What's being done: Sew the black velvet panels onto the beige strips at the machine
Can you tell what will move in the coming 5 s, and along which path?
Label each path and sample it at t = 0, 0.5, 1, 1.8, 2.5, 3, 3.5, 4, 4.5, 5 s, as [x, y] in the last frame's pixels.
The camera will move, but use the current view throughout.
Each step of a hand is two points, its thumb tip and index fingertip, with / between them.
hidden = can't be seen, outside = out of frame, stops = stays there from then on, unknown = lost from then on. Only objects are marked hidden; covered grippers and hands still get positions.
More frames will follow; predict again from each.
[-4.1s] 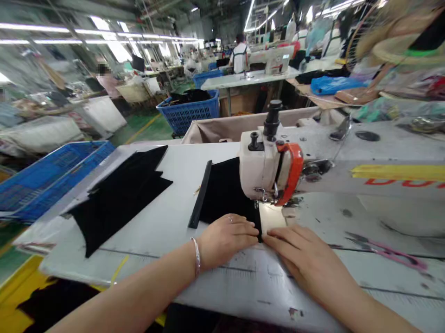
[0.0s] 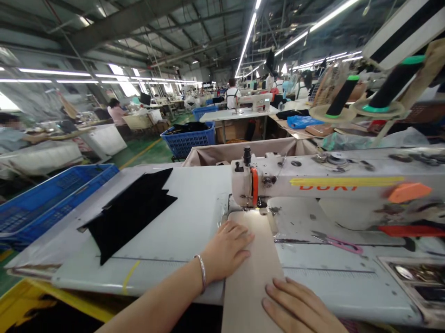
black velvet panel: [129, 211] [129, 211] [129, 211] [129, 211] [123, 201] [199, 265] [221, 286] [223, 280] [221, 277] [221, 253]
beige strip: [253, 273] [256, 271] [251, 269] [250, 259] [251, 262] [255, 270] [269, 279] [267, 277] [266, 279] [264, 254]
left hand: [250, 254]/[256, 236] [250, 257]/[254, 233] [249, 243]/[252, 226] [219, 223]/[224, 213] [152, 202]/[158, 200] [200, 213]/[196, 211] [239, 222]/[240, 219] [241, 217]/[241, 215] [243, 228]/[247, 223] [245, 323]/[255, 285]

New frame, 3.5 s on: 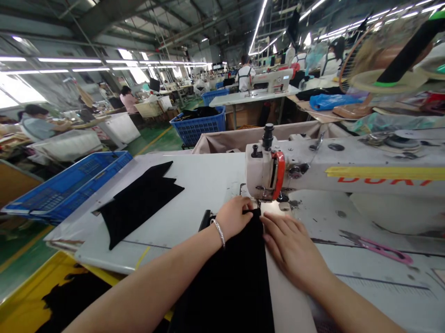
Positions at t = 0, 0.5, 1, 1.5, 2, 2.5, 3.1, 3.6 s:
black velvet panel: [231, 282] [234, 277] [231, 275] [231, 249] [232, 250] [232, 233] [233, 205] [232, 186]
beige strip: [286, 282] [284, 280] [283, 281] [281, 254] [280, 247] [279, 241] [276, 224] [273, 211]
left hand: [251, 215]/[253, 212] [254, 210]/[254, 208] [256, 222]/[261, 217] [258, 330]/[271, 288] [256, 311]/[276, 286] [259, 296]/[270, 283] [255, 256]/[267, 253] [254, 226]/[263, 225]
right hand: [268, 238]/[262, 220] [264, 239]/[262, 216] [266, 239]/[262, 219] [280, 299]/[271, 272] unknown

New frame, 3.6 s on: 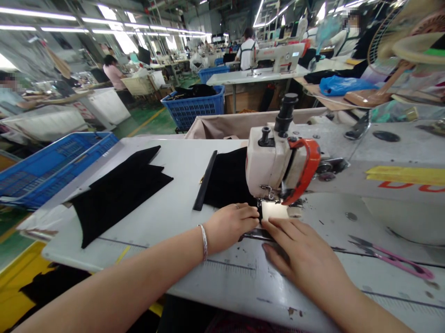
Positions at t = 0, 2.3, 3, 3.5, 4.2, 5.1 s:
black velvet panel: [118, 192] [118, 192] [118, 192] [118, 192] [98, 176] [175, 234]
beige strip: hidden [339, 318] [268, 279] [260, 270] [262, 270] [264, 286]
black velvet panel: hidden hidden hidden hidden [137, 203] [147, 210]
left hand: [252, 227]/[262, 226] [225, 266]/[229, 251] [258, 233]/[265, 217] [203, 198]/[212, 190] [112, 173]/[122, 159] [201, 198]/[192, 188]
right hand: [270, 246]/[264, 225] [382, 298]/[366, 271] [291, 246]/[286, 227] [269, 241]/[265, 222] [266, 243]/[261, 220] [264, 242]/[260, 219]

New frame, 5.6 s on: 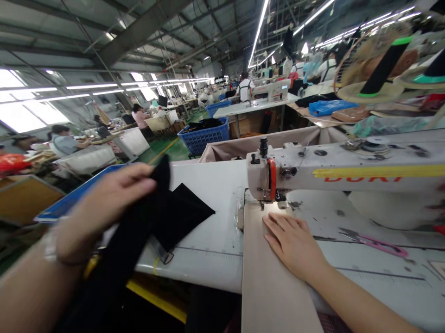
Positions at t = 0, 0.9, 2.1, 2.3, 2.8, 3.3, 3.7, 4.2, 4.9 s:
black velvet panel: [122, 254] [241, 272] [240, 271] [239, 251] [240, 249] [239, 229] [238, 211] [236, 194] [237, 180]
beige strip: [273, 273] [287, 272] [290, 279] [284, 247] [285, 249] [280, 233] [279, 224] [277, 215] [277, 209]
left hand: [169, 187]/[172, 187] [258, 211]/[258, 211] [264, 249]/[268, 230] [259, 324]/[275, 303] [265, 283]/[277, 260] [260, 278]/[272, 279] [261, 257]/[269, 254] [258, 231]/[267, 228] [257, 210]/[264, 210]
right hand: [270, 235]/[265, 220] [268, 236]/[266, 216] [274, 246]/[268, 229] [288, 297]/[277, 273] [292, 298]/[276, 279] [286, 282]/[273, 264] [287, 268]/[272, 250] [277, 244]/[269, 230] [272, 225]/[266, 211]

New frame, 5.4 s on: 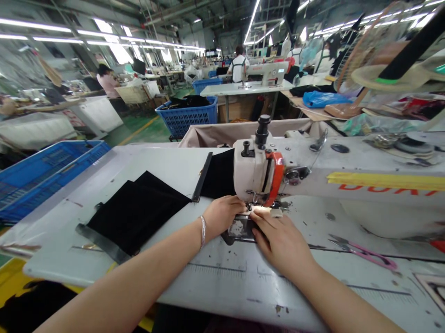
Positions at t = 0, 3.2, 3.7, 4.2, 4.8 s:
beige strip: hidden outside outside outside [259, 284]
left hand: [240, 211]/[247, 214] outside unknown

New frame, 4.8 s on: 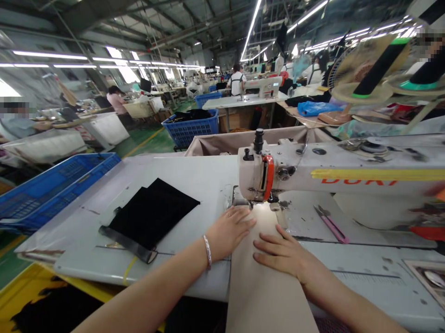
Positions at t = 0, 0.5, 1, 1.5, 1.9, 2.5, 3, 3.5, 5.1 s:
black velvet panel: [156, 216] [156, 216] [153, 206] [168, 204] [216, 275] [225, 277] [227, 273] [225, 272] [226, 229]
beige strip: [264, 273] [263, 270] [257, 266] [261, 275] [273, 279] [275, 279] [275, 277] [274, 277] [271, 241]
left hand: [249, 233]/[258, 223] [249, 227]/[258, 218] [181, 217]/[179, 204] [161, 252]/[178, 238] [224, 205]/[221, 204] [247, 213]/[248, 212] [248, 209]/[248, 209] [249, 222]/[254, 219] [248, 291]/[262, 283]
right hand: [271, 275]/[255, 258] [269, 266]/[253, 250] [260, 244]/[252, 226] [258, 244]/[252, 223] stops

